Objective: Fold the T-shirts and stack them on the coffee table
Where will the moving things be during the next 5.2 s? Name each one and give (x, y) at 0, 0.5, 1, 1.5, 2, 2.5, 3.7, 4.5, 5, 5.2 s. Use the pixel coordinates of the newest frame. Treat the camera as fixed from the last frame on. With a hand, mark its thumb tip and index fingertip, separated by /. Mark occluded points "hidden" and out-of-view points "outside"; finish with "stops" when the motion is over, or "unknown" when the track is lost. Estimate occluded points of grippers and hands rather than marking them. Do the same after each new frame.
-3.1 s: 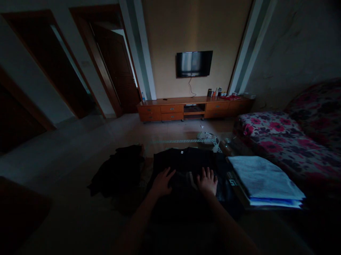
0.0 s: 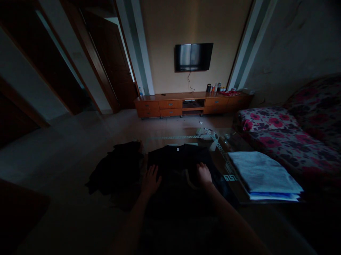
black T-shirt with graphic print: (184, 183) (184, 183) (184, 183) (184, 182) (183, 182) (183, 181) (182, 179) (179, 178) stops
left hand: (160, 177)/(158, 167) (160, 177)/(158, 167) (159, 177)/(158, 167) (163, 178)/(162, 167) (164, 179)/(163, 168) (178, 165)/(178, 162) (201, 173)/(194, 157) (202, 177)/(194, 158) (160, 156)/(156, 150) (159, 156)/(153, 150)

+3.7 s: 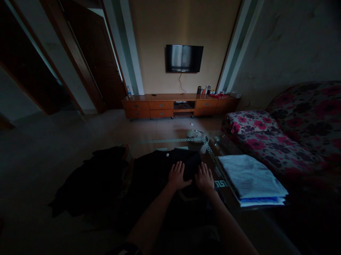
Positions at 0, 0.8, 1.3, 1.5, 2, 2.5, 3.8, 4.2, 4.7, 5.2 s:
black T-shirt with graphic print: (172, 190) (168, 188) (169, 187) (168, 187) (168, 179) (168, 175) (169, 178) (169, 181) (172, 190) (173, 197)
left hand: (192, 181)/(185, 164) (193, 186)/(184, 164) (148, 164)/(142, 156) (146, 163)/(140, 156) (149, 151)/(145, 145) (149, 148)/(148, 148) (147, 162)/(143, 155) (146, 167)/(145, 164) (116, 220)/(115, 226) (115, 235)/(108, 240)
right hand: (197, 176)/(199, 167) (191, 163)/(196, 155) (189, 163)/(193, 155) (188, 160)/(192, 153) (186, 151)/(191, 145) (187, 148)/(189, 145) (187, 158)/(190, 151) (188, 165)/(189, 158) (226, 210)/(223, 202) (233, 230)/(229, 223)

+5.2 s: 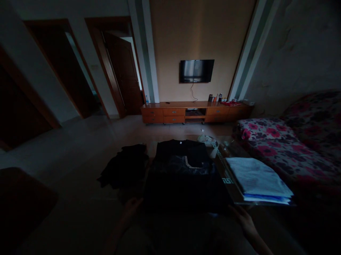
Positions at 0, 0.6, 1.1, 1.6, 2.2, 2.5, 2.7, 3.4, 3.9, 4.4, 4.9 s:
black T-shirt with graphic print: (185, 180) (186, 186) (188, 187) (188, 188) (189, 187) (187, 188) (185, 182) (184, 175) stops
left hand: (146, 197)/(140, 202) (147, 205)/(145, 199) (144, 204)/(145, 194) (141, 223)/(142, 208) (125, 206)/(126, 200) (125, 201)/(126, 195) (138, 185)/(138, 184) (153, 162)/(153, 162) (159, 165)/(158, 163) (165, 176)/(165, 167) (178, 177)/(180, 167)
right hand: (233, 209)/(231, 206) (228, 210)/(225, 210) (242, 210)/(237, 204) (255, 216)/(246, 208) (265, 223)/(255, 216) (264, 224)/(257, 217) (244, 196)/(240, 192) (216, 162)/(215, 162) (213, 167)/(213, 163) (205, 176)/(207, 168) (190, 175)/(193, 167)

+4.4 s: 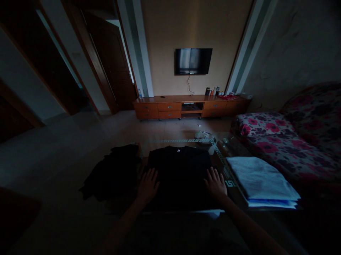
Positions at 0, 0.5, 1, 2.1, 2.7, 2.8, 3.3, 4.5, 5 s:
left hand: (159, 183)/(159, 172) (175, 184)/(176, 172) (174, 189)/(174, 177) (174, 183)/(176, 171) (150, 179)/(147, 169) (150, 179)/(147, 168) (155, 181)/(153, 172) (157, 157)/(157, 153) (160, 157)/(161, 154)
right hand: (205, 181)/(207, 171) (188, 181)/(191, 171) (187, 188)/(190, 175) (174, 183)/(176, 173) (216, 180)/(217, 169) (216, 181)/(217, 170) (212, 181)/(214, 172) (207, 157)/(203, 152) (203, 155)/(199, 154)

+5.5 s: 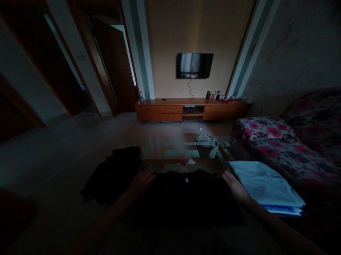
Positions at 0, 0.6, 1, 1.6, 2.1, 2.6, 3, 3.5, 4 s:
left hand: (151, 181)/(156, 179) (147, 206)/(159, 196) (148, 210)/(160, 199) (160, 222)/(170, 214) (164, 204)/(161, 184) (182, 191)/(181, 178) (181, 194)/(179, 179) (158, 190)/(153, 176) (171, 184)/(171, 173)
right hand: (225, 183)/(217, 177) (231, 203)/(222, 196) (225, 208)/(222, 205) (210, 223)/(206, 217) (208, 200)/(208, 187) (181, 186)/(182, 176) (184, 191)/(187, 178) (216, 189)/(219, 178) (200, 181)/(201, 171)

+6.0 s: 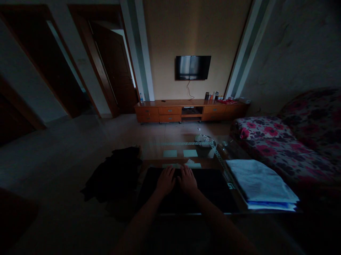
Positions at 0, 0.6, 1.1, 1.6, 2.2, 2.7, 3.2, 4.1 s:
black T-shirt with graphic print: (185, 191) (184, 190) (183, 191) (183, 191) (183, 191) (194, 189) (202, 189) (206, 193)
left hand: (173, 179)/(174, 170) (155, 175)/(150, 166) (152, 176)/(150, 170) unknown
right hand: (180, 178)/(182, 168) (213, 178)/(217, 169) (212, 180)/(215, 171) (194, 193)/(195, 183) (189, 185)/(186, 181) (191, 176)/(189, 175) (208, 175)/(205, 173) (216, 180)/(220, 180)

